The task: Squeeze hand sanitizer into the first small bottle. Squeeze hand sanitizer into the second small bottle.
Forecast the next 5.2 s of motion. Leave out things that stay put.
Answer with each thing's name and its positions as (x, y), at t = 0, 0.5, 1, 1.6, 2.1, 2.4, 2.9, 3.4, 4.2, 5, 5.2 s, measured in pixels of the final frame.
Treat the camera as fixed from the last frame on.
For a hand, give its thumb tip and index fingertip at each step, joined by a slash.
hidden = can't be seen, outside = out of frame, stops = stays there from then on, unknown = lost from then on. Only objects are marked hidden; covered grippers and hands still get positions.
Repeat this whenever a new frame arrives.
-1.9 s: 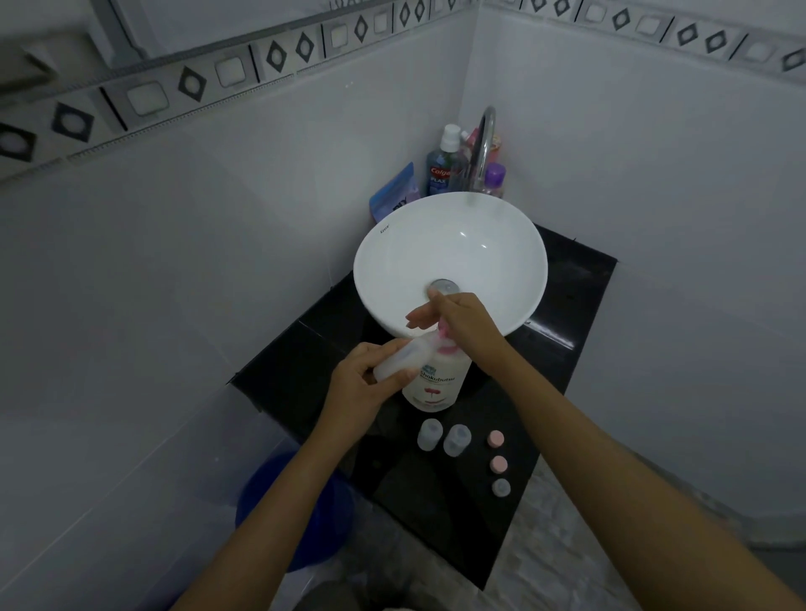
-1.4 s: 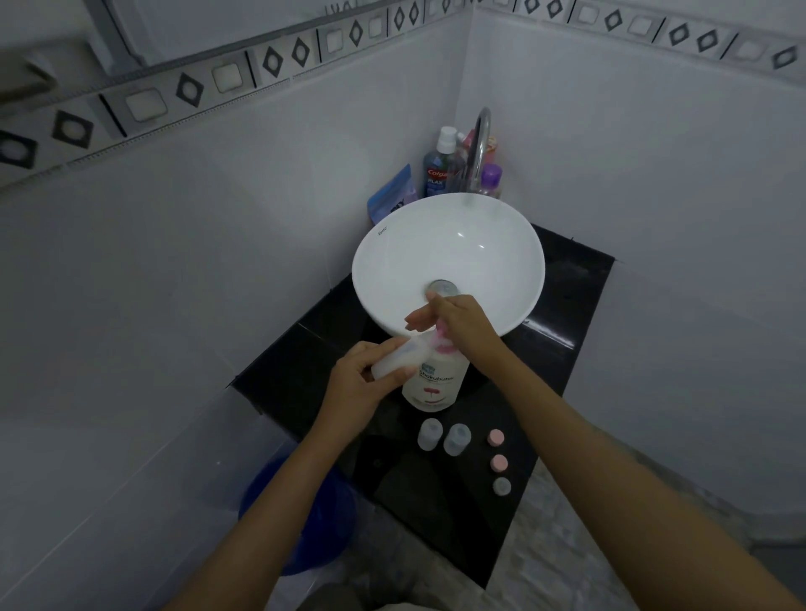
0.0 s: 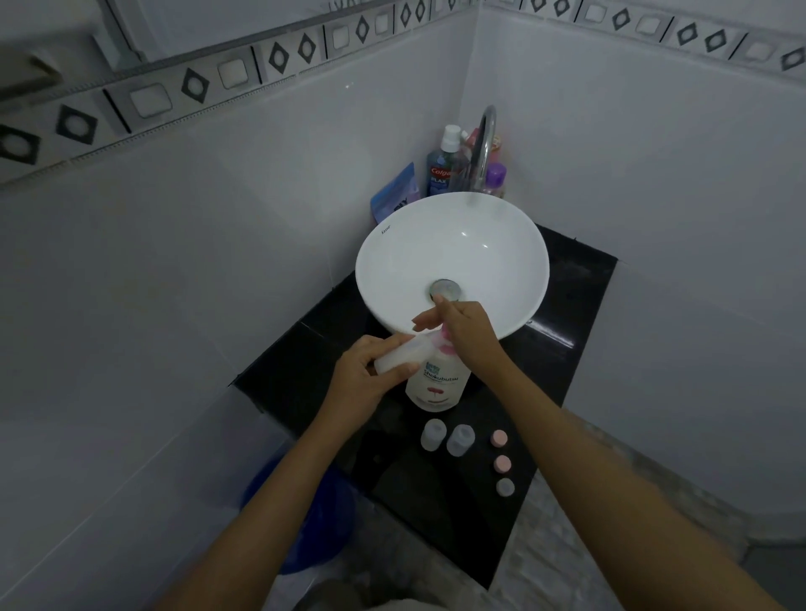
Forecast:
small translucent plastic bottle: (407, 353) (405, 347) (405, 352) (402, 354) (392, 342) (397, 389) (399, 424) (400, 427) hidden (402, 428) (402, 428)
small translucent plastic bottle: (433, 435) (433, 435) (433, 435) (433, 435) (433, 435) (433, 435) (433, 435) (433, 435) (435, 436) (406, 359) (408, 355)
left hand: (413, 363)/(411, 332) (414, 358)/(411, 327) (415, 362)/(412, 328) (408, 365)/(401, 328) (397, 358)/(388, 320) (404, 405)/(400, 371) (405, 437)/(402, 420) (405, 446)/(405, 412) (440, 443)/(437, 417) (423, 364)/(415, 338) (425, 357)/(419, 333)
right hand: (437, 293)/(416, 321) (437, 286)/(415, 317) (435, 288)/(415, 316) (436, 287)/(417, 316) (437, 289)/(418, 316) (438, 282)/(423, 303) (441, 288)/(423, 314) stops

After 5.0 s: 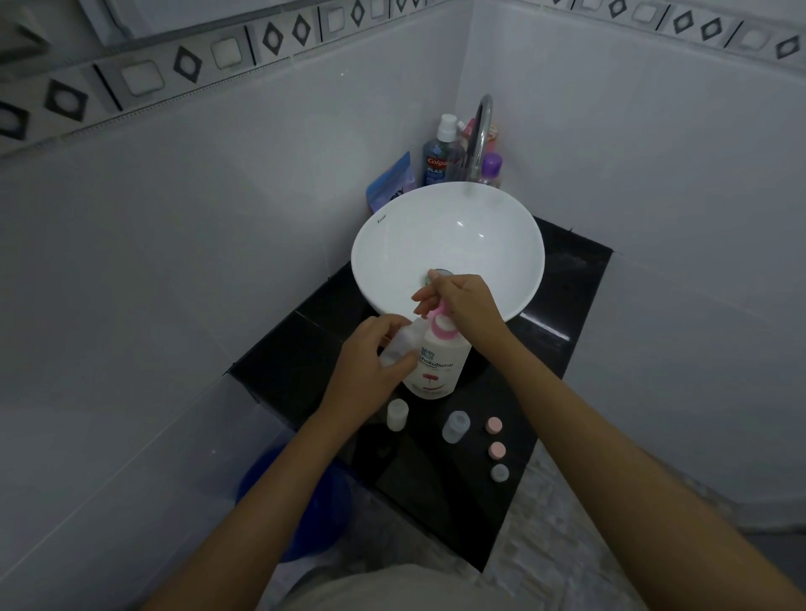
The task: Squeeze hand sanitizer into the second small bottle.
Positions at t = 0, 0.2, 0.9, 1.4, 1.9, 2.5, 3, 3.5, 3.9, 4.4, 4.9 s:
small translucent plastic bottle: (402, 343) (403, 338) (406, 330) (407, 329) (407, 334) (409, 333) (409, 330) stops
left hand: (418, 348)/(411, 323) (420, 341)/(414, 318) (422, 328)/(417, 308) (423, 331)/(420, 309) (425, 339)/(419, 317) (424, 339)/(420, 317) (425, 335)/(420, 315) stops

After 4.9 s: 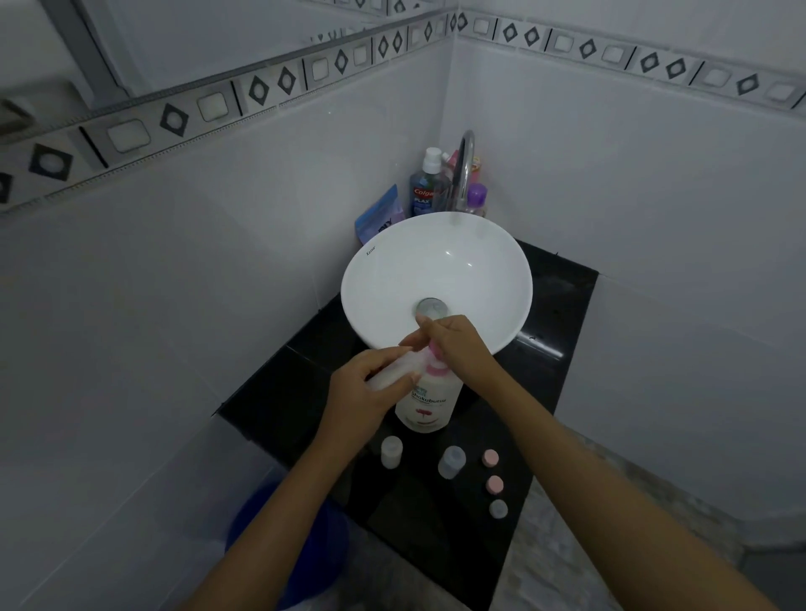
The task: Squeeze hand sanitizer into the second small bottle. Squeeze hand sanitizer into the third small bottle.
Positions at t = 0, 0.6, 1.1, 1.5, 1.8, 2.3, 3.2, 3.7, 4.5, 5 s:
small translucent plastic bottle: (398, 369) (399, 372) (391, 374) (391, 373) (389, 393) (418, 445) (418, 456) stops
small translucent plastic bottle: (451, 462) (451, 462) (451, 462) (451, 462) (451, 462) (451, 462) (451, 462) (453, 463) (390, 383) (395, 375)
left hand: (415, 372)/(409, 347) (417, 376)/(412, 350) (409, 383)/(396, 350) (407, 382)/(396, 350) (405, 403)/(395, 378) (430, 453)/(426, 430) (437, 470)/(425, 430) (458, 461)/(446, 434) (407, 381)/(401, 360) (413, 373)/(405, 346)

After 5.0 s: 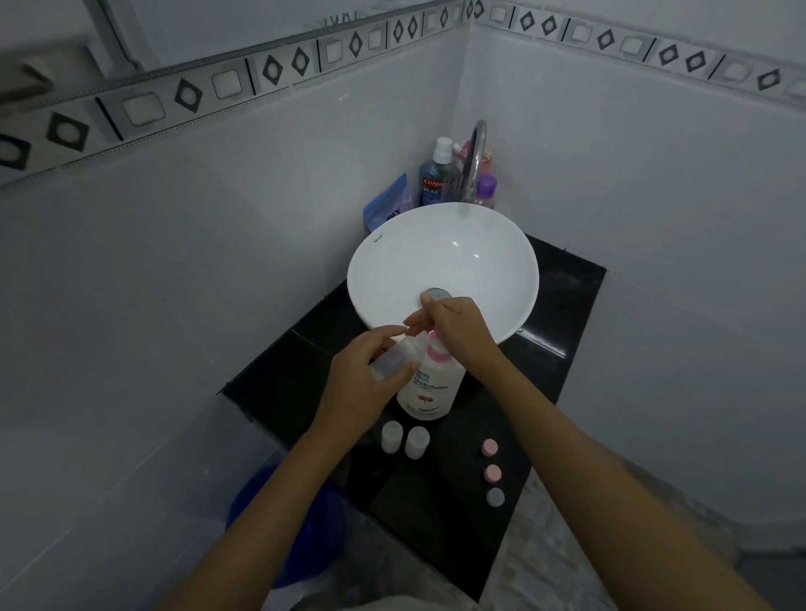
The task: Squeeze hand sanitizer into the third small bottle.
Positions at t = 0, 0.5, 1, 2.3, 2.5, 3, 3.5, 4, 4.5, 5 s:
left hand: (416, 358)/(409, 331) (419, 365)/(411, 344) (418, 367)/(411, 350) (420, 359)/(414, 340) (421, 360)/(415, 342) (421, 359)/(414, 341) (418, 360)/(413, 337) (418, 358)/(412, 337) (416, 367)/(409, 342) (413, 368)/(401, 337)

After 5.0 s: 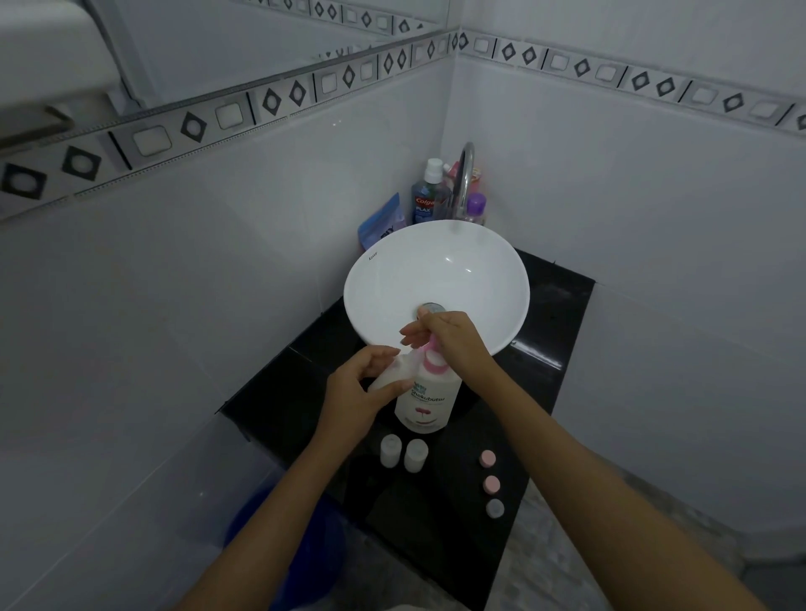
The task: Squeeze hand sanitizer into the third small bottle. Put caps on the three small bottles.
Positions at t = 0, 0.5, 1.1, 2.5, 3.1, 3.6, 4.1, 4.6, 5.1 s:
small translucent plastic bottle: (395, 373) (393, 373) (387, 382) (396, 453) (410, 463) (413, 469) (412, 470) (411, 476) (412, 477)
small pink bottle cap: (487, 459) (487, 459) (487, 459) (463, 446) (451, 454) (452, 464) (453, 466) (452, 471) (450, 474)
left hand: (410, 381)/(398, 350) (406, 379)/(398, 354) (399, 389)/(394, 363) (406, 459)/(403, 433) (426, 467)/(433, 442) (428, 475)/(434, 448) (430, 477)/(435, 450) (430, 482)/(433, 455) (432, 483)/(436, 458)
right hand: (421, 308)/(403, 332) (421, 306)/(403, 329) (424, 300)/(412, 317) (459, 441)/(465, 438) (454, 457)/(448, 434) (451, 448)/(453, 457) (451, 460)/(450, 456) (453, 448)/(452, 471) (457, 460)/(448, 461)

